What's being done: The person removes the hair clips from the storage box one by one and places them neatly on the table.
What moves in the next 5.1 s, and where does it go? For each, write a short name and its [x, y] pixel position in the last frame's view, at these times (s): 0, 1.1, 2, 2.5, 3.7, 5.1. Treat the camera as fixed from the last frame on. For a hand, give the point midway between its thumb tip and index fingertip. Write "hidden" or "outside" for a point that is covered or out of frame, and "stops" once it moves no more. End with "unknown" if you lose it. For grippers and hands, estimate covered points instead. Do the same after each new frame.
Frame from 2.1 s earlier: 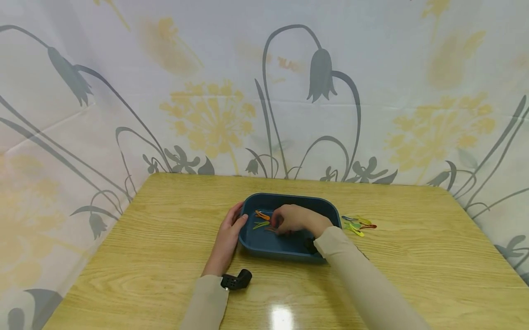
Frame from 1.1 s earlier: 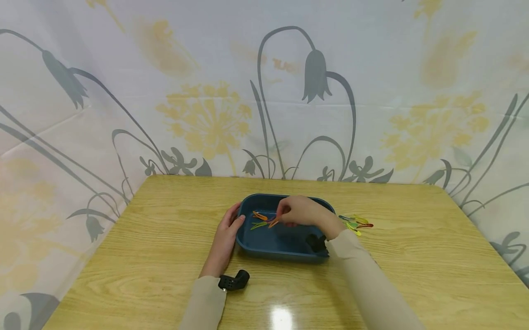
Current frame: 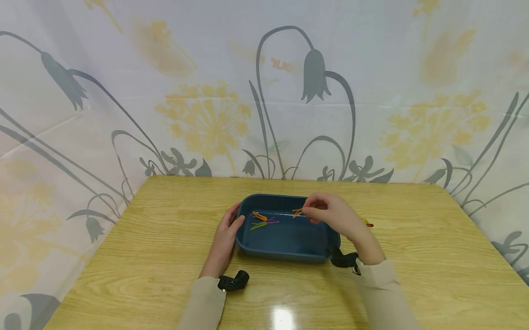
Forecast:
light orange hair clip: [298, 213] [330, 204] [349, 207] [355, 212] [369, 218] [371, 219]
right hand: [304, 209] [336, 199] [352, 201] [361, 203] [373, 211] [376, 210]

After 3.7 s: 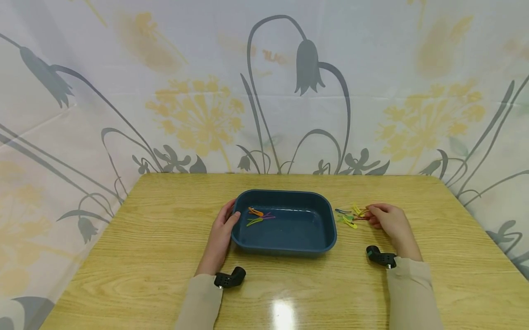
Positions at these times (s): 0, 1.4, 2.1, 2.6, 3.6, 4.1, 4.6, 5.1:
right hand: [369, 205] [372, 203] [356, 195] [341, 195] [324, 190] [308, 194] [290, 197] [277, 206]

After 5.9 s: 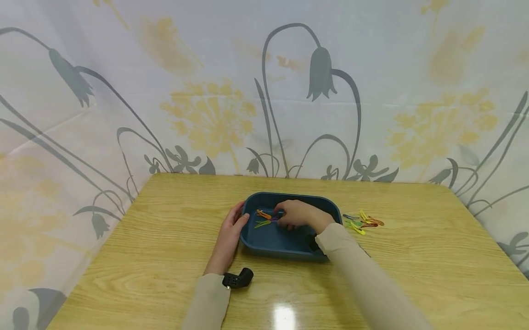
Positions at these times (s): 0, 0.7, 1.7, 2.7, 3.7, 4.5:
purple hair clip: [275, 220] [275, 221] [281, 208] [300, 209] [335, 208] [355, 211]
right hand: [277, 217] [282, 221] [285, 211] [303, 211] [340, 206] [360, 211]

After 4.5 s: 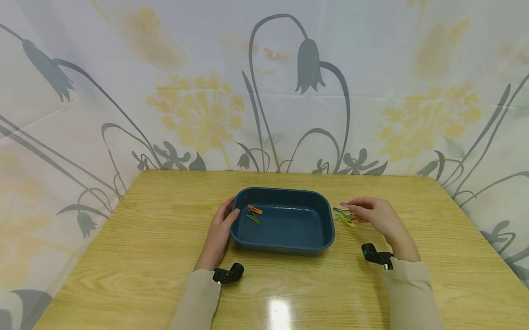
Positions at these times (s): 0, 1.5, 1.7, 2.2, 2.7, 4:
purple hair clip: [345, 204] [357, 220] [357, 220] [359, 222] [360, 221] [366, 224]
right hand: [350, 204] [363, 221] [363, 221] [362, 221] [364, 220] [354, 206]

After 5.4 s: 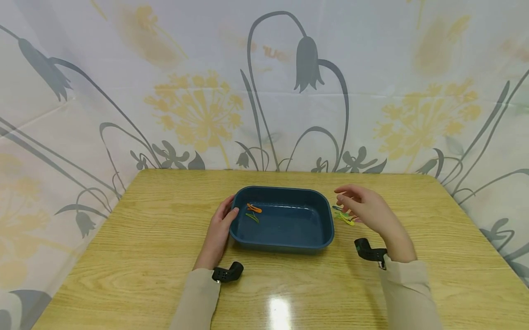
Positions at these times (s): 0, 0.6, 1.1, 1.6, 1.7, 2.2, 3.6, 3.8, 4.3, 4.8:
right hand: [337, 194] [329, 194] [310, 204] [293, 207] [289, 206] [277, 204] [254, 221] [256, 222] [264, 217] [263, 213]

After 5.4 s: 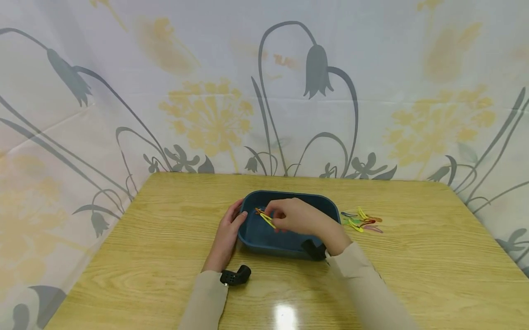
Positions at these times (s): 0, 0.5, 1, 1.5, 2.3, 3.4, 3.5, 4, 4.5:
yellow-green hair clip: [269, 220] [277, 223] [289, 220] [307, 211] [332, 206] [359, 221] [360, 221] [364, 223] [367, 222]
right hand: [270, 219] [280, 223] [291, 219] [309, 212] [335, 206] [363, 220] [364, 222] [368, 226] [373, 228]

